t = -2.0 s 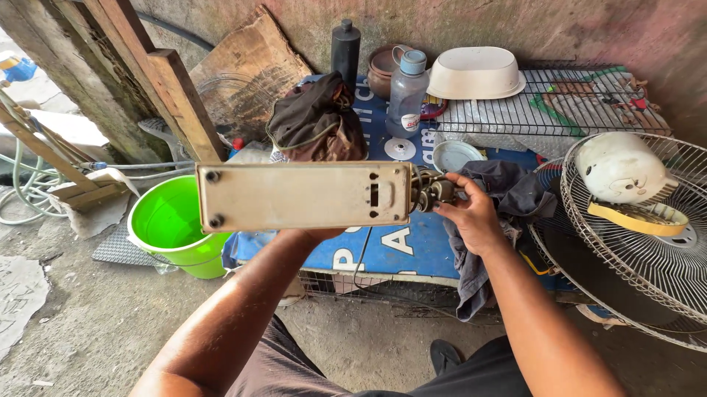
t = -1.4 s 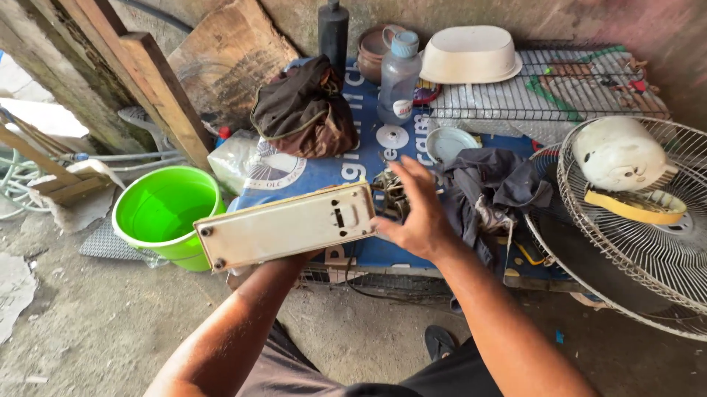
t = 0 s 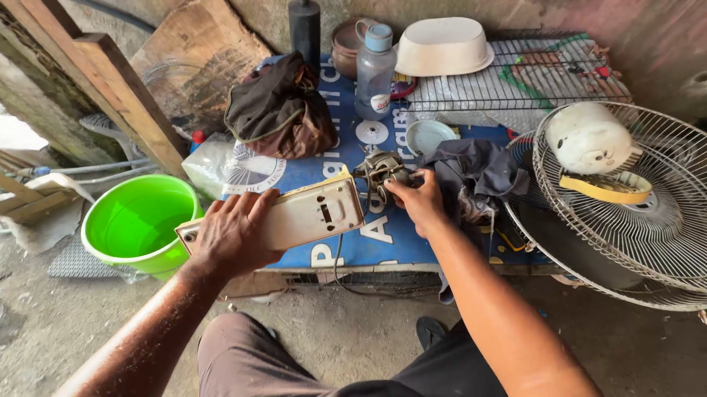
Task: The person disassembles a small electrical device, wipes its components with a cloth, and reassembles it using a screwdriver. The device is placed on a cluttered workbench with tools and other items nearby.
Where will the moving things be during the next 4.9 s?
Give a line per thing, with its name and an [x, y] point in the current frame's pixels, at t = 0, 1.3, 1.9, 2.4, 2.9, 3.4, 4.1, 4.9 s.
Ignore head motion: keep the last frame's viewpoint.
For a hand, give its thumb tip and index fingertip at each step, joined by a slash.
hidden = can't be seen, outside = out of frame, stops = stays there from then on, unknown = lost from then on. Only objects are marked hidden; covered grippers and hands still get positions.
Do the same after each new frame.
cream plastic fan base: [282, 218] [307, 202] [308, 201] [298, 203] [301, 201] [306, 195] [308, 202] [308, 202]
metal fan motor: [383, 174] [382, 139] stops
gray cloth: [477, 182] [466, 151] [429, 164] [436, 181] [436, 181] [425, 177] [405, 118] [273, 115]
yellow and black screwdriver: [508, 237] [508, 237] [508, 237] [508, 237] [508, 237] [508, 237] [508, 237] [491, 205]
left hand: [278, 251]/[275, 191] [308, 223]/[306, 174] [315, 218]/[305, 174] [319, 214]/[309, 176] [321, 210]/[306, 175] [317, 210]/[301, 173] [415, 110]/[417, 94] [262, 167]/[277, 127]
right hand: [389, 184]/[407, 175] [483, 140]/[502, 117] [421, 160]/[436, 133] [323, 215]/[325, 164] [319, 212]/[324, 165] [422, 183]/[447, 154] [416, 121]/[402, 117] [472, 226]/[475, 213]

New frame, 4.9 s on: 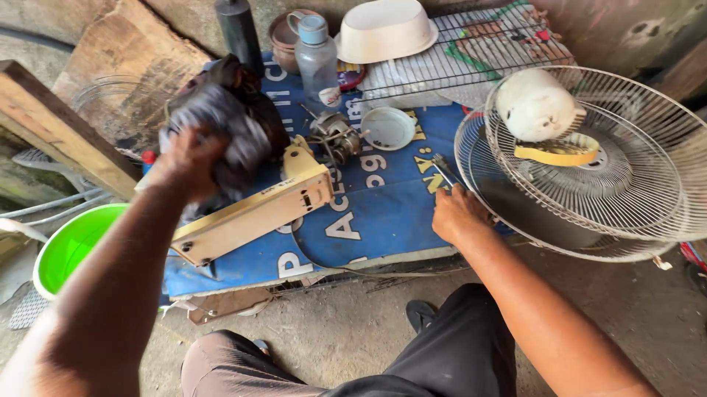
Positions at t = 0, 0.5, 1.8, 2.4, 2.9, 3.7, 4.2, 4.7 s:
cream plastic fan base: [260, 215] [260, 215] [265, 240] [272, 241] [275, 232] stops
gray cloth: [215, 132] [218, 165] stops
yellow and black screwdriver: [451, 190] [445, 194] [325, 289] [389, 240] [379, 235] [378, 229] [380, 229] [376, 224]
left hand: [217, 187]/[225, 143] [202, 209]/[199, 192] [238, 261]/[217, 242] [334, 214]/[311, 155] [350, 195]/[325, 165] [336, 202]/[330, 159] [322, 190]/[344, 182] [322, 186]/[340, 176]
right hand: [440, 212]/[442, 197] [449, 212]/[447, 200] [341, 297]/[332, 259] [394, 252]/[392, 227] [378, 246]/[377, 223] [395, 225]/[378, 223] [392, 224]/[379, 221] [389, 219]/[382, 208]

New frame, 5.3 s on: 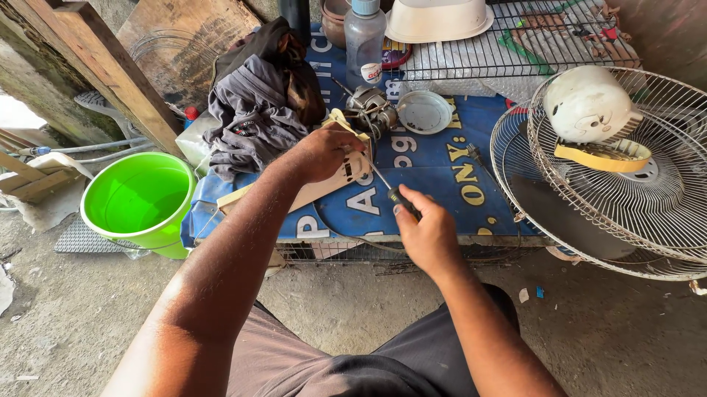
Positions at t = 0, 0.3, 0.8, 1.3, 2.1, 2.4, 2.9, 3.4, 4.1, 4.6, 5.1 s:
left hand: [343, 150]/[363, 147] [343, 158]/[366, 143] [337, 171]/[362, 148] [348, 171]/[366, 148] [346, 166]/[362, 138] [346, 170]/[366, 143] [333, 169]/[368, 147] [341, 165]/[365, 134] [357, 156]/[364, 146] stops
right hand: [399, 205]/[399, 186] [406, 195]/[407, 178] [404, 207]/[403, 192] [416, 194]/[409, 199] [407, 195]/[401, 199] [398, 205]/[405, 188] [409, 196]/[409, 197] [396, 205]/[408, 189] [393, 209]/[398, 193] [398, 212]/[403, 196] [403, 202]/[402, 192]

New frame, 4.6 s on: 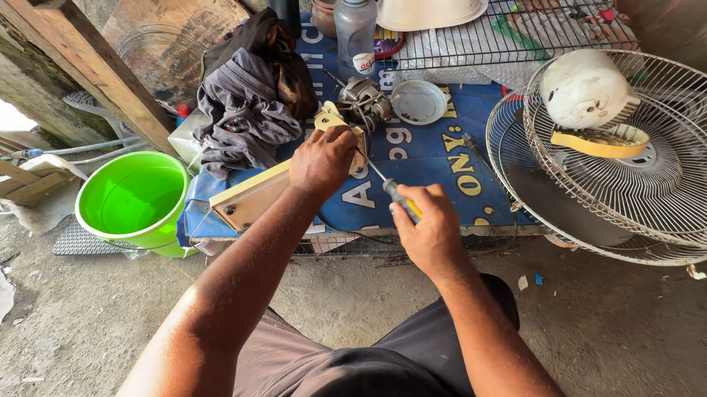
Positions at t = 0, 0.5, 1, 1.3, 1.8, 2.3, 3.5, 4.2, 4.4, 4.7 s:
yellow and black screwdriver: [393, 191] [389, 185] [391, 187] [395, 186] [393, 190] [454, 204] [427, 207] [384, 203] stops
left hand: [353, 147]/[354, 141] [350, 149]/[358, 142] [352, 148]/[360, 139] [354, 146]/[356, 140] [353, 146]/[359, 139] [380, 154]/[381, 147] [365, 177]/[357, 124] [353, 167]/[341, 105] stops
right hand: [394, 205]/[399, 188] [399, 194]/[398, 184] [402, 194]/[404, 186] [396, 196]/[407, 179] [394, 209]/[393, 191] [449, 207]/[451, 193] [433, 219]/[436, 209] [390, 213]/[392, 201] [386, 211]/[390, 199] [384, 211]/[389, 197]

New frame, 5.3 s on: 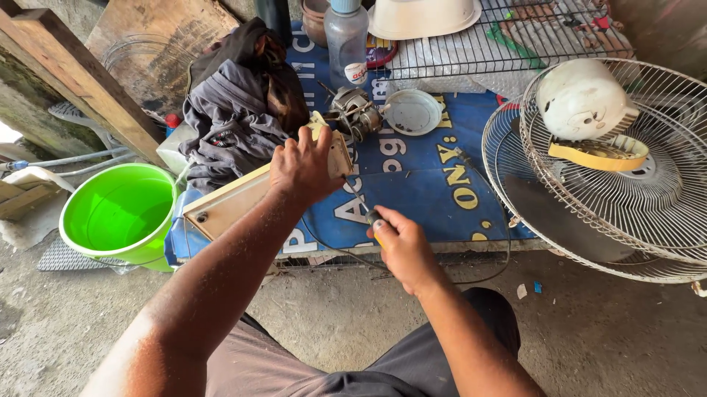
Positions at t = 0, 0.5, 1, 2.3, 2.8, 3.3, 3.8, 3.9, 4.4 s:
yellow and black screwdriver: [373, 218] [379, 217] [375, 217] [378, 221] [378, 226] [396, 179] [389, 126] [385, 122] [382, 126]
left hand: [341, 187]/[323, 126] [341, 186]/[322, 127] [340, 185]/[321, 126] [340, 189]/[327, 129] [338, 185]/[350, 174] [335, 182]/[344, 175] [340, 183]/[348, 176] [340, 185]/[348, 177] [342, 183]/[350, 171]
right hand: [377, 226]/[374, 210] [403, 213]/[380, 214] [380, 218]/[379, 211] [372, 230]/[383, 207] [378, 239]/[386, 217] [386, 183]/[384, 170] [356, 143]/[374, 136] [354, 140]/[371, 135] [351, 145]/[369, 132]

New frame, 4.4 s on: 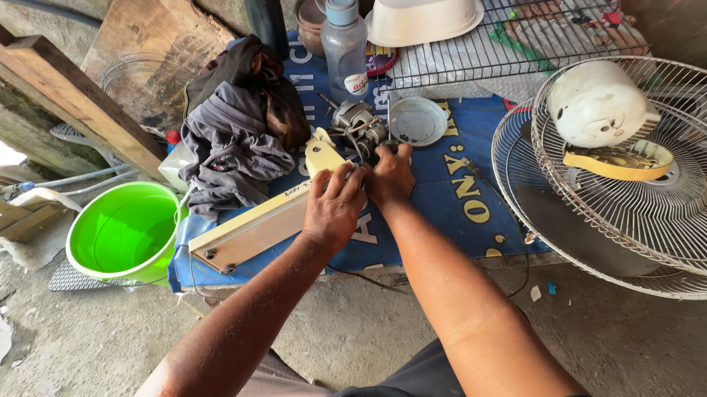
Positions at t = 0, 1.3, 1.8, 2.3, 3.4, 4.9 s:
cream plastic fan base: [274, 217] [279, 215] [279, 215] [279, 215] [293, 226] [283, 243]
yellow and black screwdriver: [390, 143] [462, 185] [461, 189] [462, 181] [450, 203] [450, 203]
left hand: [352, 206]/[359, 194] [407, 210]/[405, 204] [422, 187]/[420, 182] [428, 190]/[421, 164] [317, 237]/[293, 220] [301, 268]/[272, 252]
right hand: [360, 165]/[377, 150] [441, 198]/[443, 176] [447, 197]/[447, 182] [439, 200]/[444, 180] [394, 148]/[389, 150] [371, 167]/[397, 123]

